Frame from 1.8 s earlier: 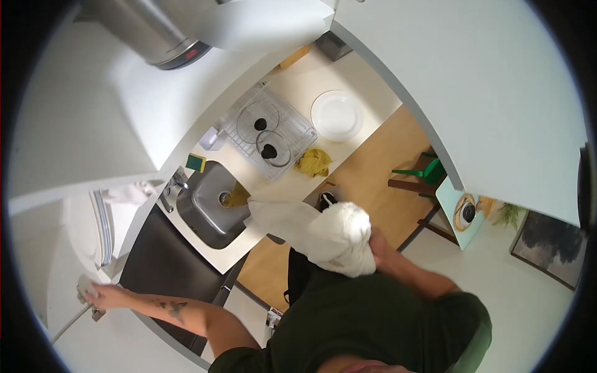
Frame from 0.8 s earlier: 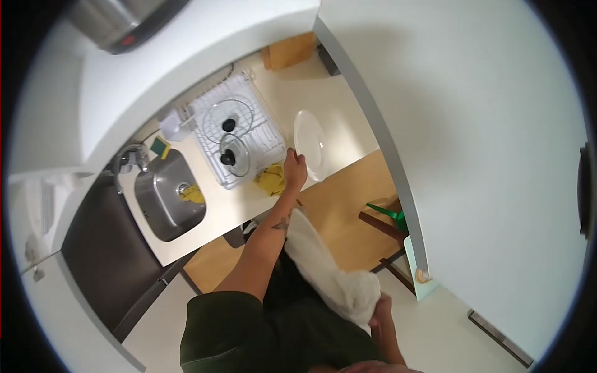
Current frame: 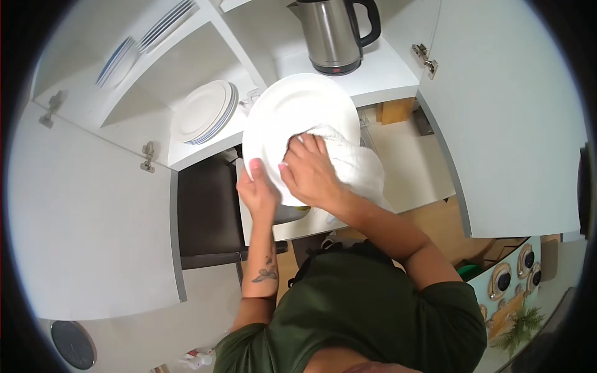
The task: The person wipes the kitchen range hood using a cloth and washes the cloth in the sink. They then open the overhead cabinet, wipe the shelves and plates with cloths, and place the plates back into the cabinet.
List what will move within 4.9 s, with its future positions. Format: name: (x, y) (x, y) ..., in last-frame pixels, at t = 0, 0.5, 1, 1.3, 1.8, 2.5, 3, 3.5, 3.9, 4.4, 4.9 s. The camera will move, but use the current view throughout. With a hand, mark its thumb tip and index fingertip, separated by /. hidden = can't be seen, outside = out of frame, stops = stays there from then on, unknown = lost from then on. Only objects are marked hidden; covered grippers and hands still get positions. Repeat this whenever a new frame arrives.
white drying towel: (354, 168) (327, 183) (313, 163) (280, 190) (305, 182) (300, 176) (305, 177) (292, 191) (286, 227) (298, 172) (308, 217)
large white plate: (301, 138) (269, 132) (255, 128) (233, 119) (235, 126) (217, 108) (207, 115) (249, 104) (221, 112) (243, 126) (211, 121)
left hand: (254, 163)/(263, 157) (228, 164)/(237, 155) (202, 166)/(216, 153) (182, 170)/(197, 152) (187, 172)/(200, 153) (150, 164)/(171, 142) (147, 167)/(169, 142) (185, 166)/(204, 142) (168, 169)/(183, 142) (177, 164)/(204, 137) (155, 167)/(177, 143)
right hand: (292, 155)/(294, 145) (273, 126)/(268, 119) (243, 156)/(237, 149) (232, 111)/(237, 104) (249, 99)/(251, 91) (240, 187)/(238, 178) (294, 104)/(289, 96) (234, 183)/(229, 174) (293, 191)/(288, 186) (252, 118)/(269, 84) (295, 186)/(284, 180)

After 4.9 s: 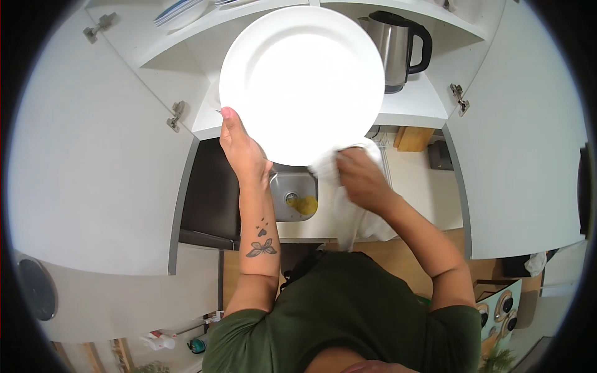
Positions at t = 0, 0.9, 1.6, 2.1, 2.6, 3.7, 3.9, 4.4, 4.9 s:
white drying towel: (354, 205) (325, 224) (312, 207) (312, 208) (308, 202) (275, 154) (284, 137) (383, 184) (413, 228)
large white plate: (302, 86) (326, 138) (283, 137) (285, 139) (278, 135) (243, 96) hidden hidden hidden
cream white plate: (232, 87) (232, 87) (232, 87) (238, 83) (237, 84) (233, 84) (240, 87) (248, 92) (252, 88)
left hand: (225, 108)/(249, 97) (290, 132)/(285, 138) (219, 101)/(207, 107) (223, 100)/(215, 101) (218, 91)/(219, 95) (217, 91)/(218, 94) (220, 100)/(216, 107) (226, 99)/(222, 108) (229, 95)/(216, 102)
right hand: (348, 174)/(341, 165) (355, 170)/(347, 155) (323, 162)/(329, 154) (326, 163)/(329, 156) (319, 156)/(322, 151) (271, 107)/(268, 112) (297, 89)/(291, 92) (478, 114)/(442, 85) (477, 220)/(471, 204)

